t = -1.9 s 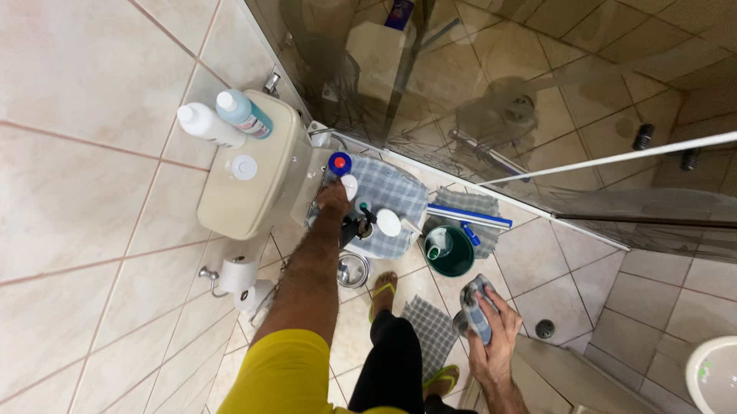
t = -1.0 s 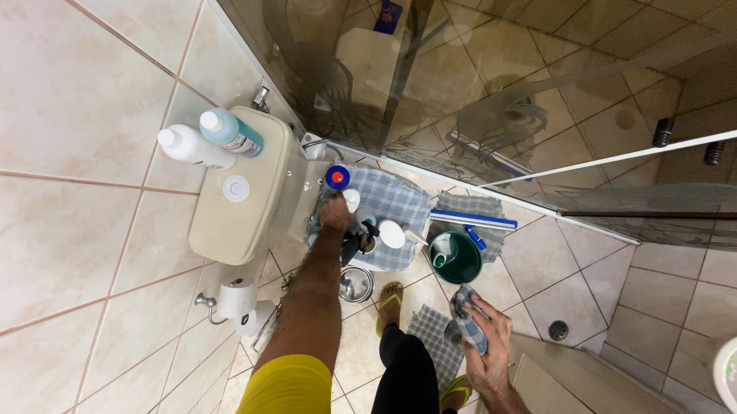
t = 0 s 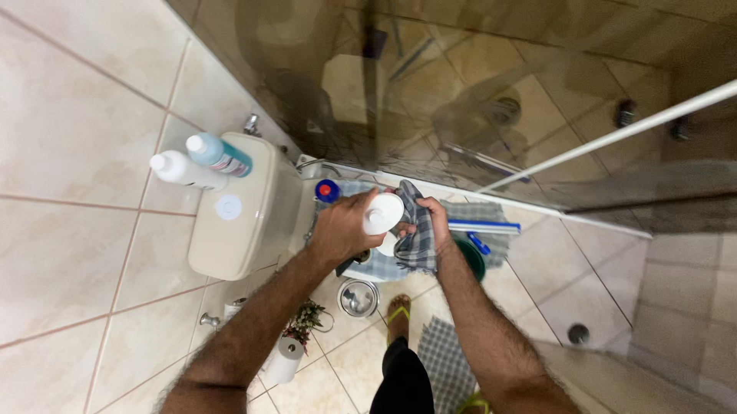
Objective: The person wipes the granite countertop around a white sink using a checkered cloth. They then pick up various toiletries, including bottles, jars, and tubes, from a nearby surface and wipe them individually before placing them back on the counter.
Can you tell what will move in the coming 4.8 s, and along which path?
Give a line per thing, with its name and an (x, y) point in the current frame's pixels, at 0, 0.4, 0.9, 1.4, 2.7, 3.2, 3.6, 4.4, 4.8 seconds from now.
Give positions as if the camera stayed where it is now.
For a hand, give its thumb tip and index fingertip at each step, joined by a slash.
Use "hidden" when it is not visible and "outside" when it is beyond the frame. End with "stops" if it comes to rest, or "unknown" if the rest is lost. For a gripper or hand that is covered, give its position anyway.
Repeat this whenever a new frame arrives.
grey checkered cloth: (416, 230) (499, 308) outside outside outside outside outside outside outside
white pump soap dispenser: (382, 214) (474, 258) outside outside outside outside outside outside outside
left hand: (380, 234)/(374, 188) (501, 291)/(477, 229) outside outside outside outside outside outside outside
right hand: (421, 200)/(397, 200) (507, 246)/(480, 252) outside outside outside outside outside outside outside

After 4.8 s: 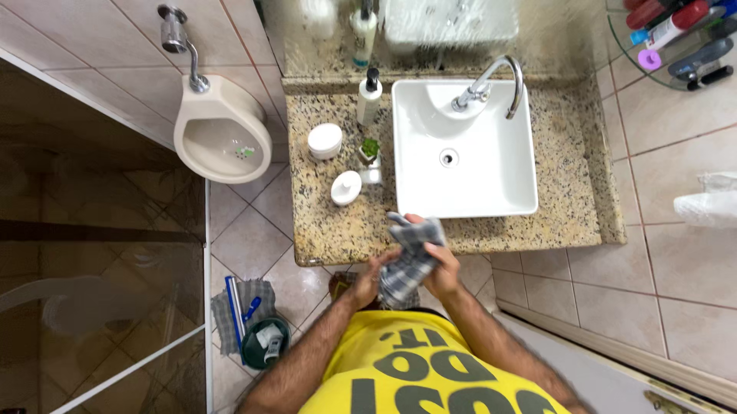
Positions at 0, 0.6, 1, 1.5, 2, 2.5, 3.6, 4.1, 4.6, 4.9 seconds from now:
grey checkered cloth: (409, 260) (371, 225) (366, 196) (371, 238) (317, 248) (322, 271) outside outside outside outside
left hand: (373, 255)/(388, 247) (361, 237)/(350, 226) (361, 248)/(354, 230) (338, 252)/(334, 240) (304, 259)/(306, 254) (295, 256)/(293, 241) outside outside outside outside
right hand: (426, 250)/(412, 220) (372, 246)/(376, 222) (368, 199)/(374, 178) (378, 264)/(369, 252) (325, 257)/(311, 241) (320, 261)/(313, 244) outside outside outside outside

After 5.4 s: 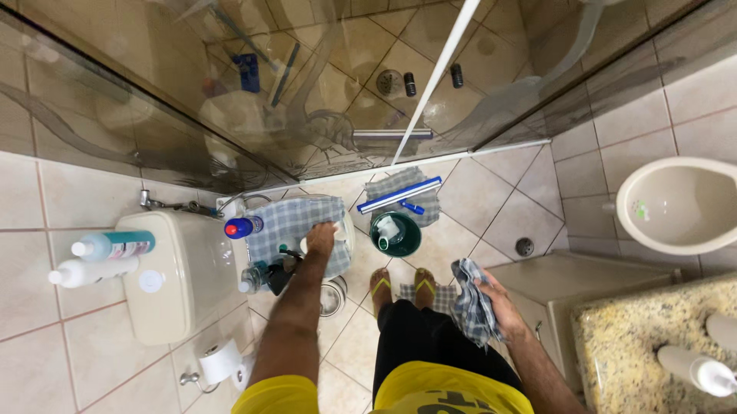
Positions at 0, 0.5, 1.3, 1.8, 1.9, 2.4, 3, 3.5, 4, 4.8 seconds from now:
grey checkered cloth: (474, 301) (450, 312) outside outside outside outside outside outside outside outside
white squeeze tube: (340, 231) (463, 271) outside outside outside outside outside outside outside outside
left hand: (337, 226)/(333, 227) (439, 259)/(431, 260) outside outside outside outside outside outside outside outside
right hand: (478, 282)/(472, 270) (502, 292)/(469, 269) outside outside outside outside outside outside outside outside

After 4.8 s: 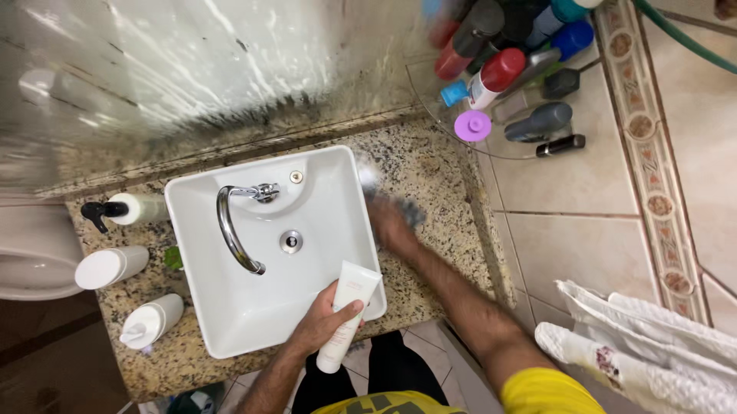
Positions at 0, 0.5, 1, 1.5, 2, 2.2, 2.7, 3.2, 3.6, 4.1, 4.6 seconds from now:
grey checkered cloth: (401, 213) (435, 162) (451, 293) (156, 395) (381, 350) (460, 297) (434, 167) (465, 287) (427, 301) (438, 307) outside
white squeeze tube: (348, 315) (338, 323) (287, 379) outside outside (320, 362) (405, 213) (427, 176) (456, 176) (466, 166) (466, 166)
left hand: (363, 301)/(365, 288) (352, 323)/(354, 305) (276, 407)/(286, 381) outside outside outside/(298, 405) (422, 258)/(416, 243) (448, 196)/(448, 185) (481, 198)/(484, 189) (450, 237)/(450, 203) outside
right hand: (382, 210)/(374, 202) (428, 157)/(426, 142) (439, 296)/(447, 278) outside/(127, 408) (377, 358)/(361, 353) (462, 316)/(456, 295) (421, 181)/(427, 156) (460, 296)/(452, 281) (422, 311)/(410, 301) (452, 308)/(444, 288) outside

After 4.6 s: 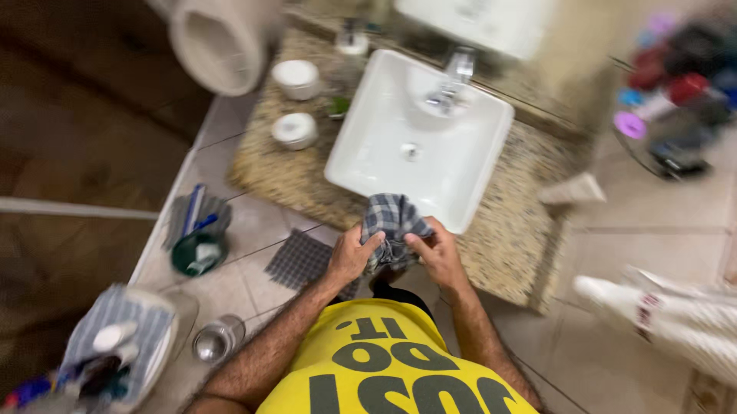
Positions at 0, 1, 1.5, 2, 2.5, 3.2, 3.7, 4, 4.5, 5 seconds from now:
grey checkered cloth: (393, 228) (89, 314) (159, 276) (182, 280) (39, 274) (56, 343) (312, 373) (425, 397) (502, 306) (520, 294)
white lidded jar: (112, 337) (112, 337) (112, 337) (88, 343) (4, 317) (151, 347) (314, 351) (367, 331) (507, 268) (519, 212)
left hand: (382, 234)/(375, 236) (69, 348)/(105, 318) (121, 317)/(124, 350) (96, 329)/(90, 351) outside (131, 359)/(158, 316) (300, 386)/(330, 338) (374, 344)/(398, 327) (506, 296)/(542, 261) (517, 227)/(551, 208)
right hand: (407, 236)/(409, 226) (80, 302)/(94, 277) (144, 269)/(159, 249) (171, 280)/(187, 257) (34, 268)/(42, 257) (45, 375)/(63, 348) (303, 403)/(297, 351) (393, 390)/(401, 369) (501, 291)/(503, 293) (527, 284)/(534, 274)

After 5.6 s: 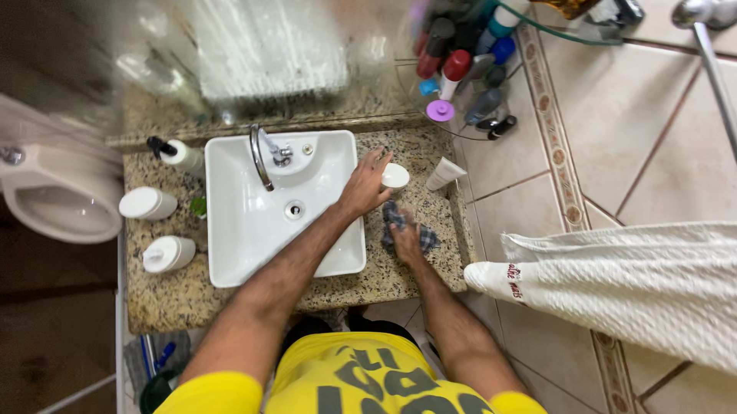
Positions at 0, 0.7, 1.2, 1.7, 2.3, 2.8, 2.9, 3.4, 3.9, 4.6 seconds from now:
grey checkered cloth: (407, 232) (284, 328) (201, 349) (198, 340) hidden hidden hidden hidden hidden hidden
white lidded jar: (393, 177) (372, 168) (372, 168) hidden hidden hidden hidden hidden hidden hidden
left hand: (391, 193)/(389, 152) (263, 334)/(272, 310) (165, 357)/(161, 334) outside outside outside outside outside outside outside
right hand: (392, 220)/(403, 207) (292, 314)/(286, 310) (227, 342)/(237, 321) (185, 358)/(173, 336) outside outside outside outside outside outside

